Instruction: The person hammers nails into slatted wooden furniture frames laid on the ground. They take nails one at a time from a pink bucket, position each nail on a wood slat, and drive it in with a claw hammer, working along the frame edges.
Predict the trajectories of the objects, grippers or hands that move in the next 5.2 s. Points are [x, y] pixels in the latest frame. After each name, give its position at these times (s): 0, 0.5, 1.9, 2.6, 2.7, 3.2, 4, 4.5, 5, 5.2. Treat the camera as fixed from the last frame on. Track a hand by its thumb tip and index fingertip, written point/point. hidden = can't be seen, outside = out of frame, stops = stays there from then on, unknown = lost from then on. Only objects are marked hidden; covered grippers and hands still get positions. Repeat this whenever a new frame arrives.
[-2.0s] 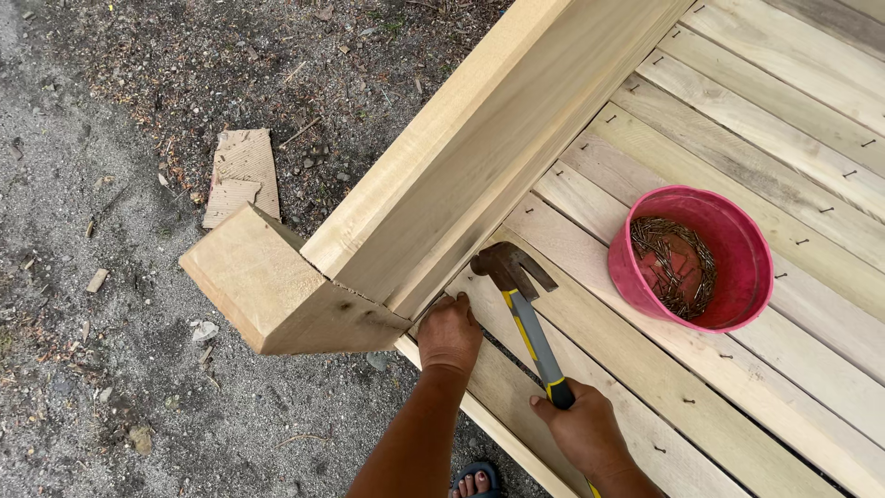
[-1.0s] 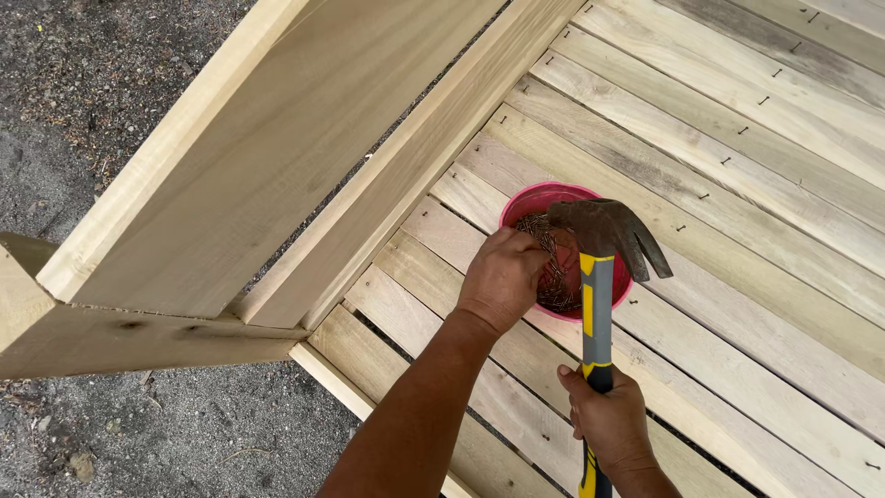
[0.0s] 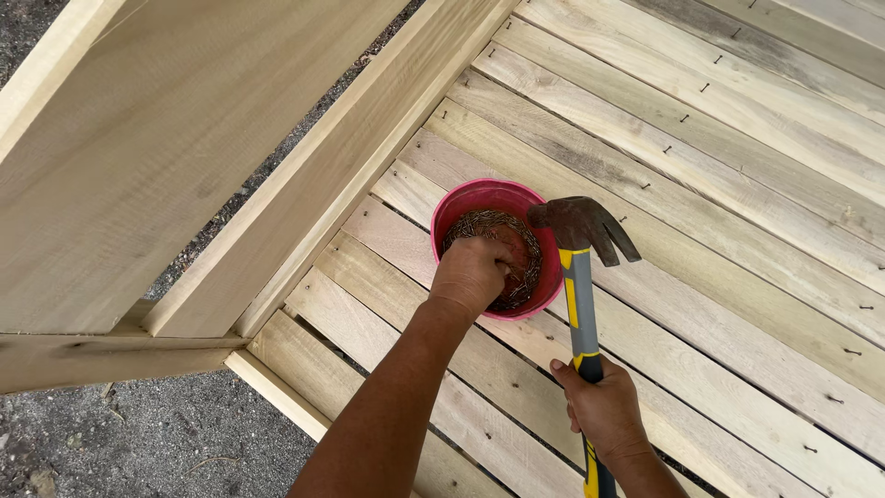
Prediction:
claw hammer with grey and yellow handle: [581, 313] [582, 319] [410, 359] [393, 379] [395, 381] [394, 381] [396, 381] [385, 363] stops
small metal nail: [503, 264] [493, 260] [250, 348] [276, 342] [274, 343] [275, 337] [285, 336] [288, 335] stops
left hand: [502, 266]/[511, 262] [494, 263]/[508, 249] [267, 347]/[261, 347] [289, 327]/[285, 328] [287, 325]/[282, 325] [288, 329]/[289, 329] [301, 323]/[295, 326] [302, 326]/[294, 328] [305, 362]/[300, 349] [320, 374]/[319, 361]
right hand: [550, 363]/[565, 386] [550, 369]/[568, 397] [422, 418]/[445, 425] [409, 441]/[428, 440] [408, 442]/[429, 443] [408, 439]/[429, 445] [410, 442]/[430, 449] [402, 427]/[424, 436] [402, 418]/[425, 427] [398, 421]/[418, 426]

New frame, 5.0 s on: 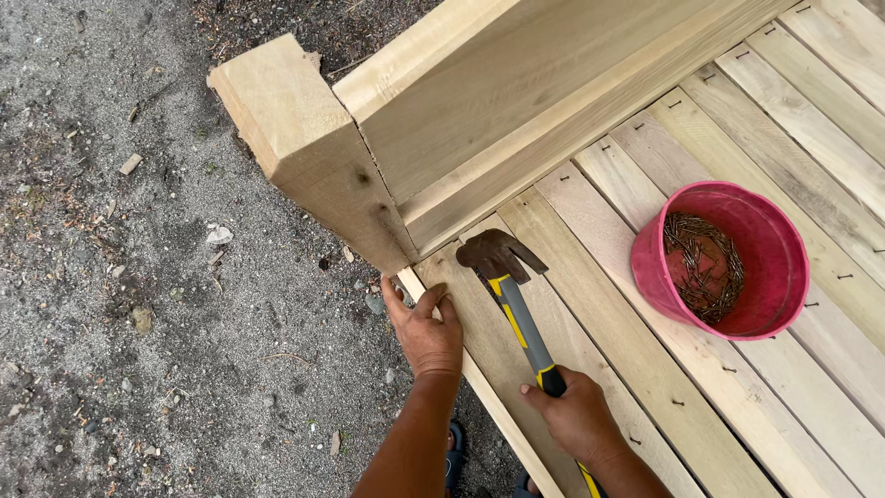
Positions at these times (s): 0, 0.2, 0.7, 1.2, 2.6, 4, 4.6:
claw hammer with grey and yellow handle: [523, 324] [519, 324] [502, 321] [506, 317] [512, 316] [807, 369] outside
pink bucket of nails: [720, 260] [720, 260] [720, 260] [720, 260] [720, 260] [698, 258] outside
left hand: [445, 300]/[444, 287] [455, 317]/[455, 304] [454, 317]/[455, 303] [453, 318]/[455, 305] [455, 318]/[458, 304] [637, 279]/[604, 218] outside
right hand: [524, 388]/[542, 405] [520, 389]/[536, 402] [514, 389]/[527, 395] [517, 383]/[532, 393] [512, 386]/[525, 395] [731, 403]/[732, 434] outside

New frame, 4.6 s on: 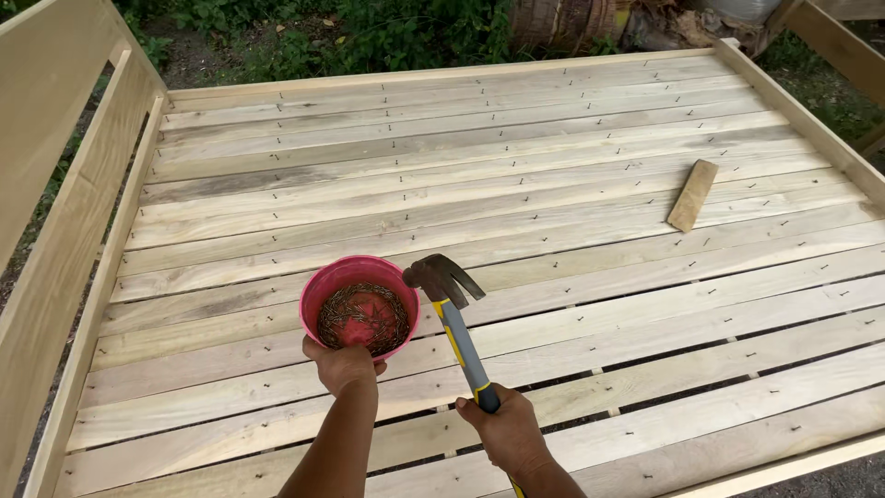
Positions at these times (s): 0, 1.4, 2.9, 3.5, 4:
claw hammer with grey and yellow handle: [463, 349] outside outside outside outside
pink bucket of nails: [359, 308] outside outside outside outside
left hand: [355, 356]/[314, 331] outside outside outside outside/[884, 181]
right hand: [458, 401]/[473, 419] outside outside outside outside

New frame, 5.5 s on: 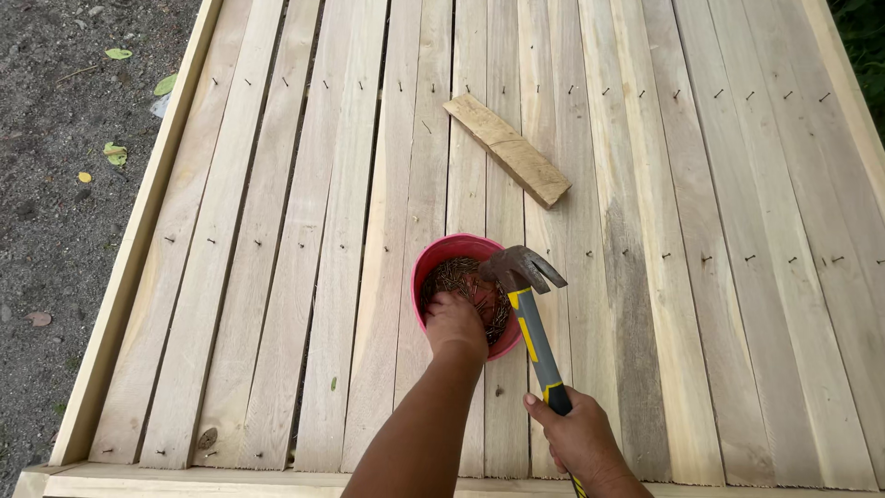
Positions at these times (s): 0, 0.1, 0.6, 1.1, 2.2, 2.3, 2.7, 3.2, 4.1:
claw hammer with grey and yellow handle: [536, 346] [535, 348] [526, 346] [520, 334] [450, 379] [443, 396] [452, 432] [467, 438] [460, 444]
small metal nail: hidden hidden hidden hidden [325, 350] [312, 371] [318, 424] [334, 442] [336, 439]
left hand: [468, 316]/[450, 299] [468, 319]/[454, 305] [467, 315]/[473, 312] [449, 299]/[454, 295] [327, 351]/[327, 330] [311, 369]/[314, 358] [323, 427]/[326, 422] [336, 448]/[340, 448] [331, 446]/[333, 445]
right hand: [527, 396]/[546, 419] [526, 398]/[543, 420] [517, 399]/[536, 419] [505, 386]/[521, 408] [460, 434]/[485, 440] [457, 448]/[480, 448] [490, 468]/[502, 456] [494, 470]/[497, 459] [450, 465]/[465, 455]

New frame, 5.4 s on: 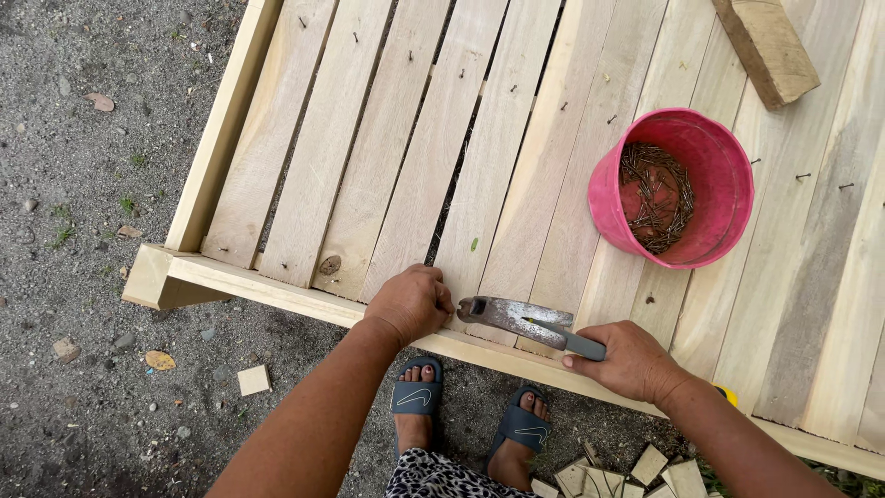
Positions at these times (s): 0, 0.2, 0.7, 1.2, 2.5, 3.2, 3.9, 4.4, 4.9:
claw hammer with grey and yellow handle: [578, 344] [572, 345] [576, 347] [566, 337] [568, 330] [565, 335] [661, 325] stops
left hand: [445, 316]/[446, 314] [439, 315]/[444, 315] [436, 308]/[447, 310] [426, 283]/[442, 279] [415, 284]/[444, 277] [413, 282]/[440, 277] [491, 222]/[510, 219] [627, 224]/[628, 225] [620, 218]/[617, 216]
right hand: [562, 363]/[575, 359] [554, 363]/[570, 358] [554, 364]/[569, 362] [561, 351]/[562, 346] [560, 347]/[565, 337] [562, 354]/[555, 337] [653, 339]/[651, 329] [652, 335]/[653, 337] [650, 333]/[653, 334]

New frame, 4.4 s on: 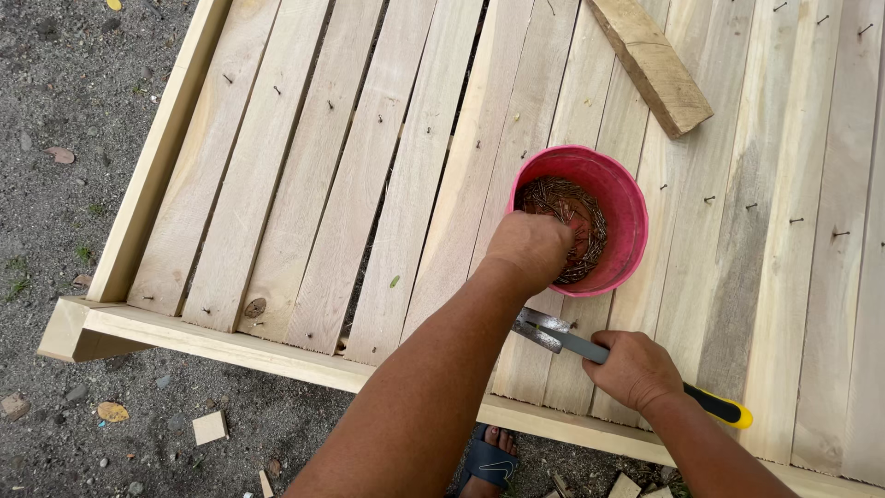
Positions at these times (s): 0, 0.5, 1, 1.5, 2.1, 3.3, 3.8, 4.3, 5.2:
claw hammer with grey and yellow handle: [597, 353] [596, 354] [594, 350] [594, 350] [584, 369] [582, 382] [559, 376] [551, 378] [549, 372]
small metal nail: hidden hidden [561, 216] [547, 213] [408, 314] [428, 352] [428, 351] hidden hidden
left hand: [549, 252]/[552, 252] [546, 246]/[546, 244] [553, 225]/[561, 219] [544, 224]/[545, 209] [410, 316]/[412, 315] [425, 360]/[430, 360] [419, 359]/[425, 355] [410, 339]/[419, 338] [402, 331]/[419, 329]
right hand: [588, 360]/[591, 361] [585, 358]/[590, 359] [586, 357]/[587, 356] [587, 357]/[589, 355] [571, 383]/[576, 378] [566, 397]/[574, 393] [537, 397]/[550, 391] [535, 398]/[546, 392] [542, 395]/[547, 388]

